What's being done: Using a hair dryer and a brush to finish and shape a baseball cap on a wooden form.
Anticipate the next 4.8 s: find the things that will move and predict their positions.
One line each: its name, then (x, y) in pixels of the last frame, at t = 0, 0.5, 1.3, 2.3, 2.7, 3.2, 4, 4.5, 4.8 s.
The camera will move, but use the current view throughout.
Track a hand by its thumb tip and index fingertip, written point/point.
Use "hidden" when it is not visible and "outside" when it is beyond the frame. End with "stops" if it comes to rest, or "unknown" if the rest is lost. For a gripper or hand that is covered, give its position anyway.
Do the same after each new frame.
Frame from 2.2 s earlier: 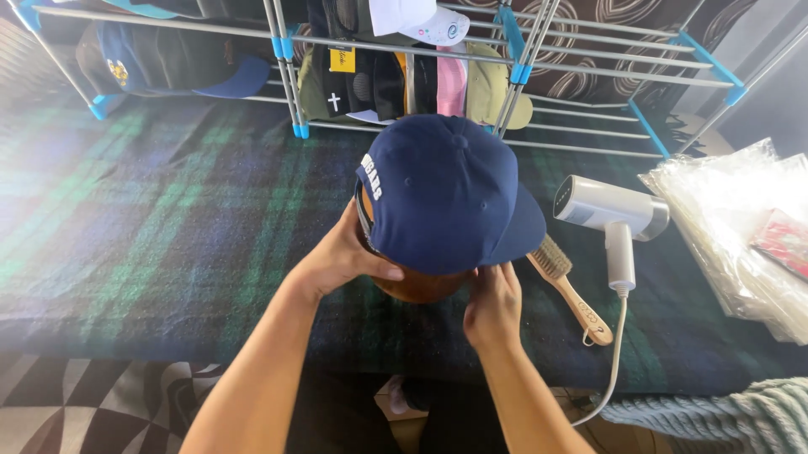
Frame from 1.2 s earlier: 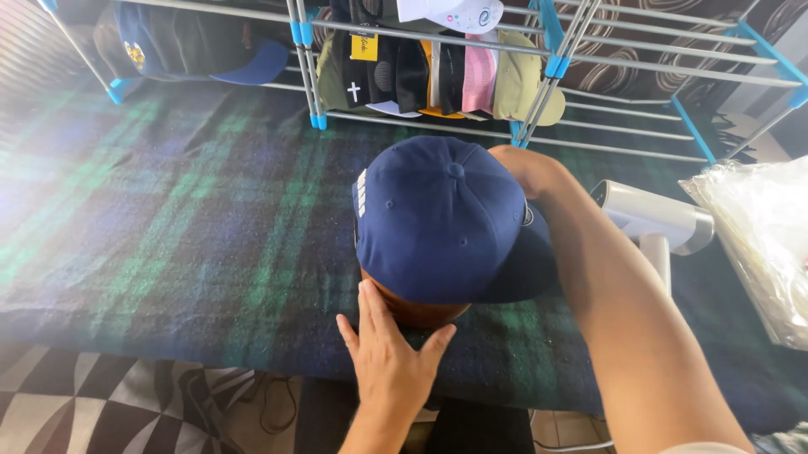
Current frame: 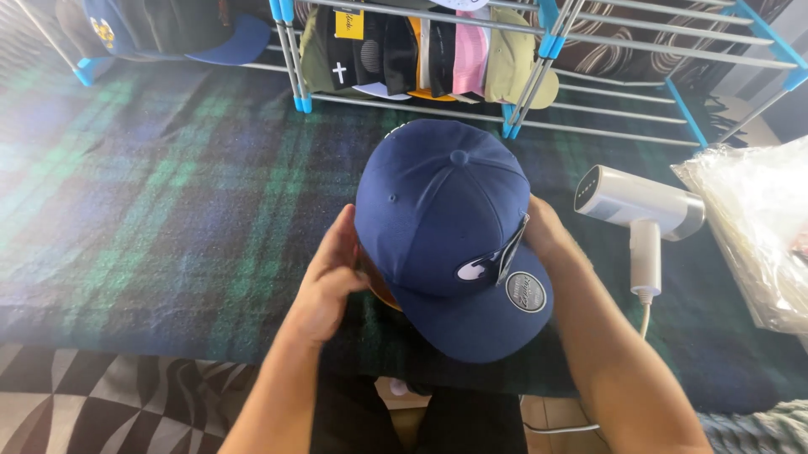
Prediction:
navy baseball cap with Y logo: (448, 233) (456, 206) (437, 206) (436, 210) (439, 209) (437, 218) (458, 181) (440, 219) (437, 236)
round wooden hat form: (379, 286) hidden hidden hidden (364, 229) stops
white handheld hair dryer / steamer: (640, 212) (640, 212) (640, 212) (642, 209) (693, 146) (408, 71) (259, 231) (438, 100) (404, 150)
left hand: (369, 280)/(351, 201) (352, 183)/(373, 158) (352, 159)/(382, 171) (388, 259)/(396, 260) (358, 250)/(366, 276) (356, 256)/(378, 258) (374, 280)/(390, 272) (364, 272)/(395, 261) (349, 266)/(385, 258)
right hand: (528, 220)/(515, 225) (528, 202)/(508, 207) (516, 182)/(491, 181) (625, 236)/(643, 253) (671, 202)/(700, 184) (459, 94)/(491, 72) (343, 274)/(305, 212) (495, 155)/(521, 82) (453, 236)/(478, 172)

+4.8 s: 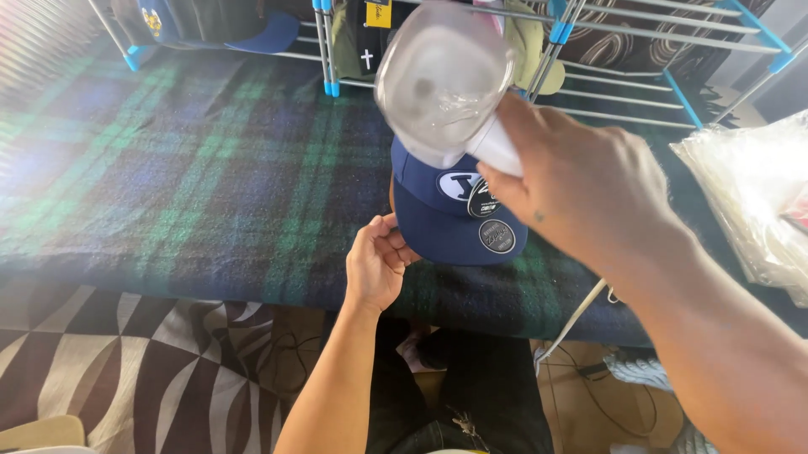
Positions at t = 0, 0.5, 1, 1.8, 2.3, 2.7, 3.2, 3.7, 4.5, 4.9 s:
navy baseball cap with Y logo: (457, 195) (466, 148) (477, 135) (459, 165) (463, 171) (461, 172) (460, 161) (480, 139) (469, 124) (462, 164)
white handheld hair dryer / steamer: (448, 91) (384, 222) (399, 173) (566, 206) (615, 176) (613, 186) (557, 208) (407, 180) (457, 242) (598, 178)
left hand: (379, 222)/(411, 216) (353, 216)/(401, 205) (334, 217)/(406, 220) (396, 225)/(404, 218) (397, 226)/(410, 216) (396, 226)/(408, 218) (397, 225)/(408, 217) (331, 220)/(413, 221) (323, 217)/(402, 215) (364, 212)/(412, 204)
right hand: (482, 169)/(502, 117) (487, 232)/(440, 200) (443, 226)/(453, 188) (575, 268)/(579, 229) (611, 227)/(633, 189) (617, 248)/(631, 226) (571, 268)/(571, 213) (444, 232)/(462, 201) (502, 291)/(504, 269) (609, 234)/(606, 202)

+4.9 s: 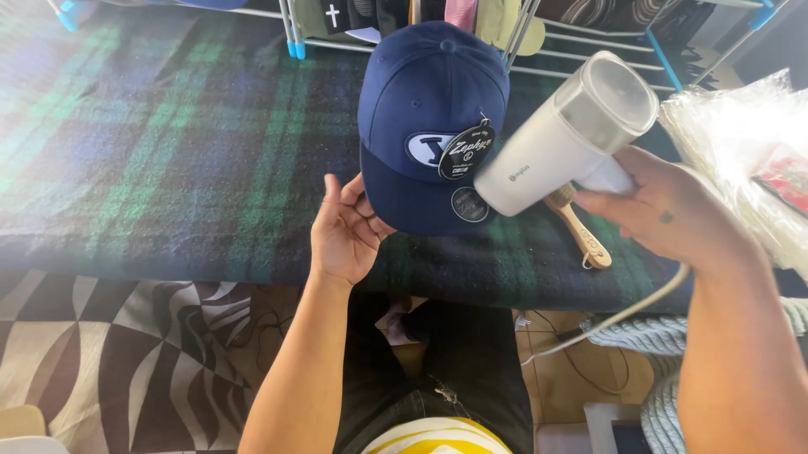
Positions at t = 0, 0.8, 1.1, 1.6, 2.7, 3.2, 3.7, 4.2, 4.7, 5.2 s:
navy baseball cap with Y logo: (432, 126) (467, 100) (437, 94) (432, 138) (433, 133) (427, 130) (429, 133) (433, 134) (426, 133) (432, 112)
white handheld hair dryer / steamer: (571, 136) (392, 145) (311, 123) (484, 12) outside (568, 97) (592, 116) (551, 6) (572, 125) (607, 155)
left hand: (329, 180)/(380, 171) (296, 187)/(378, 183) (280, 187)/(366, 178) (366, 186)/(383, 173) (365, 193)/(375, 175) (356, 195)/(365, 180) (358, 195)/(367, 178) (366, 192)/(375, 175) (357, 197)/(365, 181) (458, 175)/(435, 166)
right hand: (582, 195)/(580, 163) (433, 209)/(435, 158) (367, 191)/(362, 135) (516, 68)/(522, 12) (578, 19)/outside (571, 125)/(561, 135) (583, 157)/(583, 158) (589, 34)/(584, 17) (556, 160)/(551, 166) (588, 192)/(590, 199)

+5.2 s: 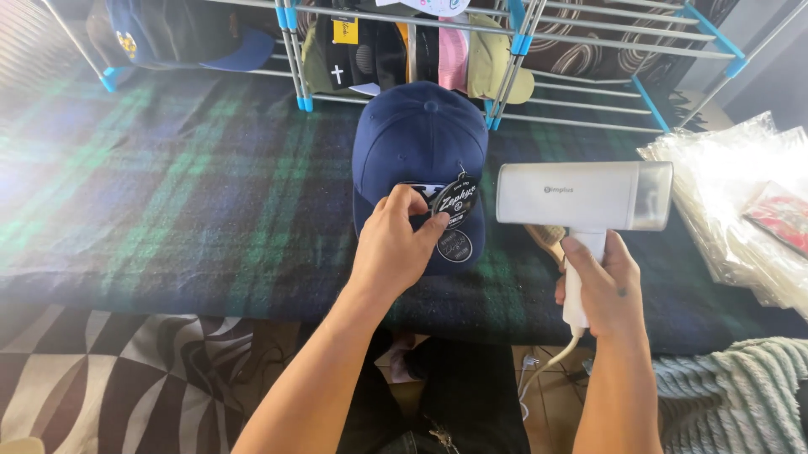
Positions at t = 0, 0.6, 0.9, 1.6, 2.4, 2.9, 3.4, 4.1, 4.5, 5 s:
navy baseball cap with Y logo: (419, 164) (417, 165) (417, 157) (426, 190) stops
white handheld hair dryer / steamer: (583, 202) (595, 200) (645, 127) (560, 170) (555, 223) (525, 226) (556, 188) (535, 159) (575, 196) (554, 195)
left hand: (444, 220)/(423, 212) (449, 226)/(477, 197) (473, 192)/(482, 186) (438, 110)/(418, 118) (436, 109)/(418, 119) (436, 111)/(418, 119) (434, 115)/(414, 123) stops
right hand: (567, 236)/(571, 242) (579, 238)/(585, 242) (612, 186)/(626, 192) (536, 208)/(552, 205) (514, 262)/(539, 246) (486, 254)/(499, 254) (523, 222)/(532, 222) (531, 184)/(533, 197) (556, 235)/(558, 236) (520, 229)/(531, 225)

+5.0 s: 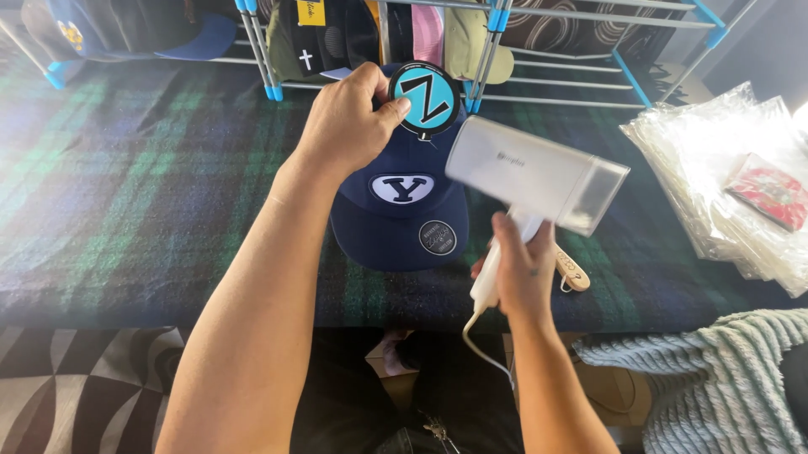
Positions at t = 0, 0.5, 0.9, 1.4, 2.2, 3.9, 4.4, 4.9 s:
navy baseball cap with Y logo: (401, 179) (402, 179) (403, 180) (401, 182) (403, 179) (427, 162) (405, 153) (378, 141)
white handheld hair dryer / steamer: (535, 179) (520, 139) (567, 167) (512, 214) (513, 135) (353, 202) (276, 203) (392, 234)
left hand: (402, 101)/(383, 111) (404, 101)/(386, 112) (403, 103)/(383, 113) (404, 101)/(384, 111) (405, 102)/(385, 112) (407, 107)/(406, 97) unknown
right hand: (502, 217)/(513, 211) (514, 171)/(513, 182) (544, 200)/(542, 202) (475, 249)/(482, 248) (507, 161)/(510, 174) (401, 258)/(405, 209) (347, 252)/(361, 213) (432, 305)/(438, 289)

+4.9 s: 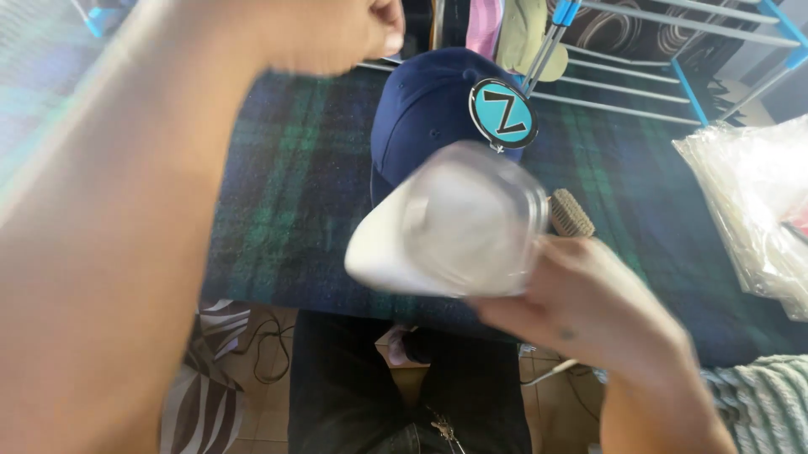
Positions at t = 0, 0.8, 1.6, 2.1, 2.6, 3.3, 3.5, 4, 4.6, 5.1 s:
navy baseball cap with Y logo: (442, 126) (446, 124) (456, 120) (449, 159) (445, 177) (447, 168) (449, 158) (446, 157) stops
white handheld hair dryer / steamer: (448, 224) (344, 148) (303, 140) (472, 17) (295, 45) (272, 37) (420, 4) (577, 47) (607, 37) (592, 146)
left hand: (392, 42)/(386, 55) (374, 209)/(373, 220) (377, 224)/(381, 207) (380, 209)/(403, 202) (384, 217)/(401, 195) (390, 220)/(404, 197) (390, 220)/(405, 198) (388, 221)/(403, 194) (389, 221)/(401, 196) (384, 220)/(396, 198)
right hand: (484, 303)/(490, 286) (418, 203)/(429, 125) (358, 198)/(375, 159) (516, 59)/(541, 10) (391, 62)/(390, 51) (353, 73)/(352, 27) (467, 34)/outside (593, 121)/(607, 85) (611, 104)/(621, 50) (577, 171)/(570, 182)

